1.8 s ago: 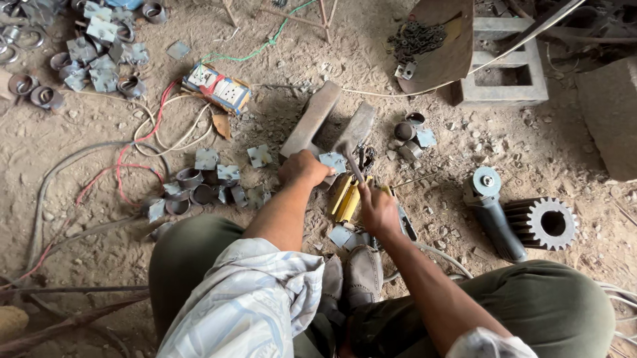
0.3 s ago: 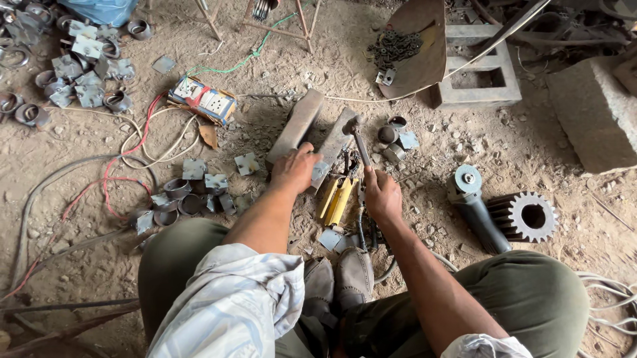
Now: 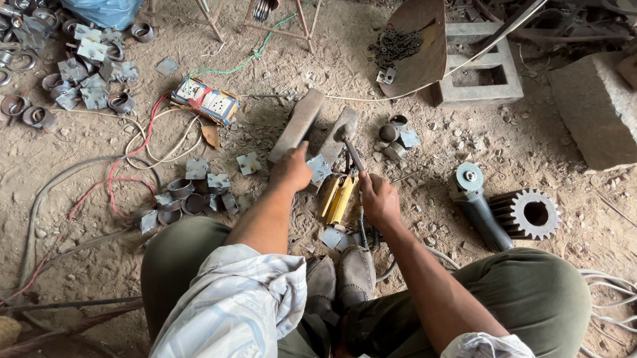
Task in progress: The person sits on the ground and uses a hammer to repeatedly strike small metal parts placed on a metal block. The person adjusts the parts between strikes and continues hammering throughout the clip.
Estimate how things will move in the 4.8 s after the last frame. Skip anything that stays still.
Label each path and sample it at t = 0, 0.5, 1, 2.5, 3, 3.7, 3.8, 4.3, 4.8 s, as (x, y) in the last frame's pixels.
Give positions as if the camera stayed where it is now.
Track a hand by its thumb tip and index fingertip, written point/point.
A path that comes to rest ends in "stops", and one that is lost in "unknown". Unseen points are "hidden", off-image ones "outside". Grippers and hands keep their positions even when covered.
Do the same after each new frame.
ball-peen hammer: (354, 156) (364, 149) (345, 167) (352, 155) (353, 163) (354, 155) (349, 165) (337, 174) (346, 162)
left hand: (311, 167)/(304, 141) (323, 175)/(298, 171) (323, 177)/(297, 171) (313, 165)/(321, 149) (318, 170)/(297, 168) (321, 174)/(295, 168) (320, 173)/(297, 170) stops
right hand: (364, 174)/(361, 194) (367, 162)/(363, 181) (358, 176)/(355, 196) (360, 171)/(356, 191) (361, 175)/(357, 195) (361, 175)/(359, 191) (357, 182)/(355, 197) (347, 188)/(348, 205) (356, 180)/(353, 195)

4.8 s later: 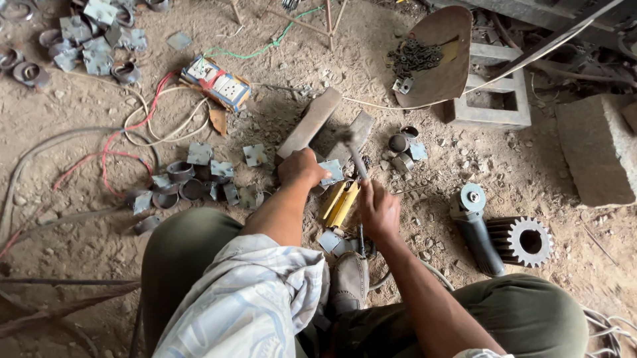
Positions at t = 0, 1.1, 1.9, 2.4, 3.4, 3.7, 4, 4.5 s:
ball-peen hammer: (359, 165) (469, 146) (476, 127) (475, 138) (478, 159) (452, 152) (438, 151) (435, 154)
metal ring bracket with square plate: (330, 172) hidden (289, 193) stops
flat square metal plate: (328, 240) (328, 240) (343, 238) (359, 218) (388, 183) stops
left hand: (330, 175)/(311, 166) (354, 131)/(354, 124) (348, 214)/(350, 214) (368, 185)/(375, 167) (390, 294)/(372, 301) (391, 297)/(391, 301) (390, 299)/(382, 302) (386, 301)/(379, 303)
right hand: (368, 184)/(362, 199) (477, 170)/(467, 198) (466, 154)/(465, 177) (464, 149)/(462, 169) (460, 173)/(463, 190) (438, 171)/(444, 186) (426, 169)/(428, 183) (424, 173)/(428, 187)

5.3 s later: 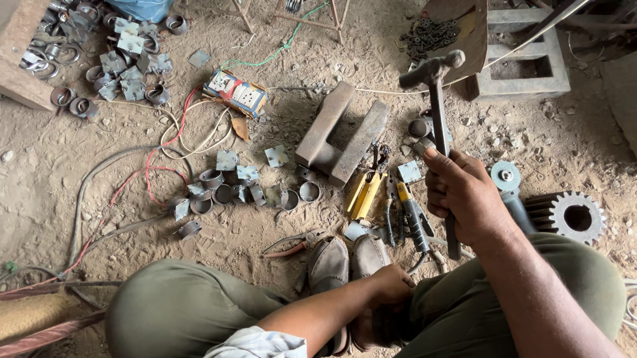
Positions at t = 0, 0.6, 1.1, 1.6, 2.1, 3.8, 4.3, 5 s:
ball-peen hammer: (440, 131) (441, 133) (448, 136) (439, 132) (430, 141) (431, 145) (435, 145) (433, 151)
left hand: (419, 293)/(416, 297) (415, 292)/(409, 293) (422, 294)/(416, 295) (411, 294)/(411, 285) (411, 293)/(409, 287) unknown
right hand: (431, 154)/(437, 169) (430, 154)/(435, 166) (434, 158)/(441, 173) (420, 159)/(420, 180) (412, 169)/(414, 195) (414, 170)/(418, 198) (417, 169)/(420, 194) (420, 175)/(424, 188)

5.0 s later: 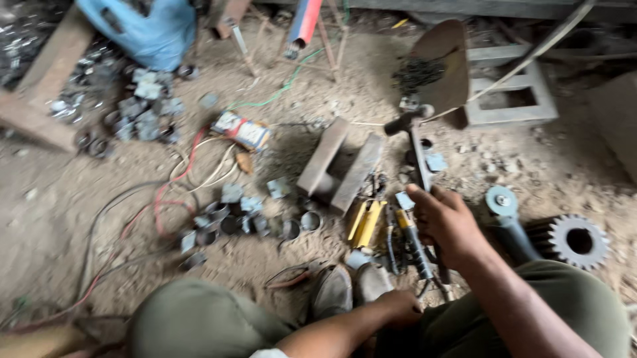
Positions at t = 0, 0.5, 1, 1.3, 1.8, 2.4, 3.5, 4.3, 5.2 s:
left hand: (419, 318)/(416, 316) (293, 220)/(292, 211) (264, 222)/(268, 217) (262, 226)/(262, 221) (261, 225)/(265, 220) (263, 224)/(262, 221) (260, 229)/(260, 224) (260, 237)/(257, 235) (261, 257)/(253, 246)
right hand: (411, 191)/(415, 203) (412, 190)/(419, 203) (407, 188)/(414, 200) (407, 187)/(413, 199) (410, 187)/(414, 198) (412, 183)/(418, 196) (417, 180)/(423, 197) (414, 180)/(420, 195) (420, 179)/(426, 192)

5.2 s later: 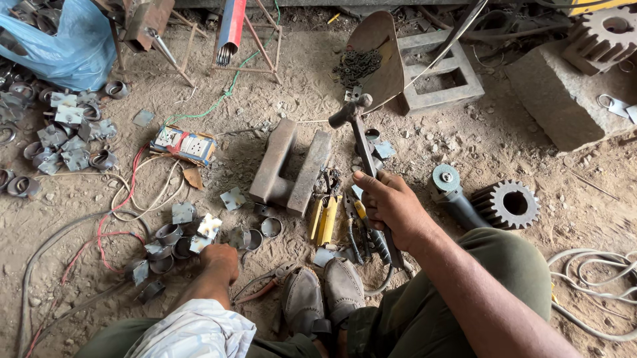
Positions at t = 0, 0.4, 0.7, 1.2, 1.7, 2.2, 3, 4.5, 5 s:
ball-peen hammer: (366, 157) (365, 153) (364, 155) (364, 172) (364, 143) (329, 181) (330, 188) (327, 193) (323, 196)
metal ring bracket with notched plate: hidden (238, 250) (298, 194) stops
left hand: (229, 277)/(219, 267) (255, 246)/(237, 246) (297, 207)/(288, 192) (298, 211)/(287, 183) (295, 200)/(282, 197) (296, 201)/(277, 200) (294, 200)/(277, 200) (301, 200)/(278, 188) (299, 204)/(286, 196)
right hand: (358, 174)/(366, 186) (357, 172)/(363, 184) (355, 173)/(362, 187) (358, 191)/(368, 206) (365, 171)/(360, 188) (334, 197)/(334, 212) (335, 204)/(335, 215) (331, 204)/(339, 223) (334, 206)/(334, 223)

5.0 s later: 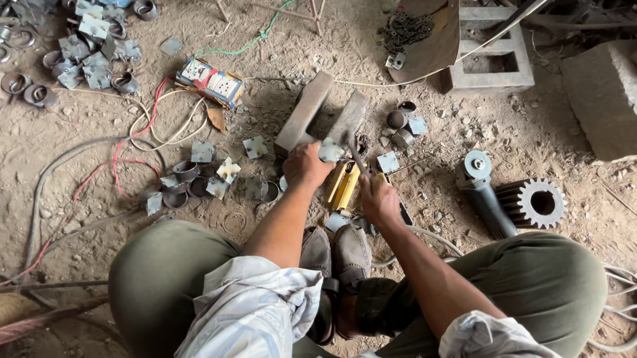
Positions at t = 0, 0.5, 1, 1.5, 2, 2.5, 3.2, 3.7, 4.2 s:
ball-peen hammer: (358, 161) (363, 157) (363, 168) (359, 165) (367, 147) (373, 143) (360, 149) (372, 142) (374, 155)
left hand: (331, 165)/(318, 154) (330, 152)/(315, 145) (328, 153)/(321, 145) (328, 152)/(313, 153) (328, 153)/(313, 152) (329, 156)/(314, 152) (329, 155)/(315, 151) (325, 160)/(331, 132) (331, 156)/(312, 145)
right hand: (368, 174)/(364, 190) (367, 171)/(364, 185) (370, 182)/(368, 196) (365, 172)/(365, 186) (371, 164)/(366, 179) (375, 164)/(371, 179) (365, 164)/(365, 185) (374, 161)/(375, 182) (375, 168)/(368, 184)

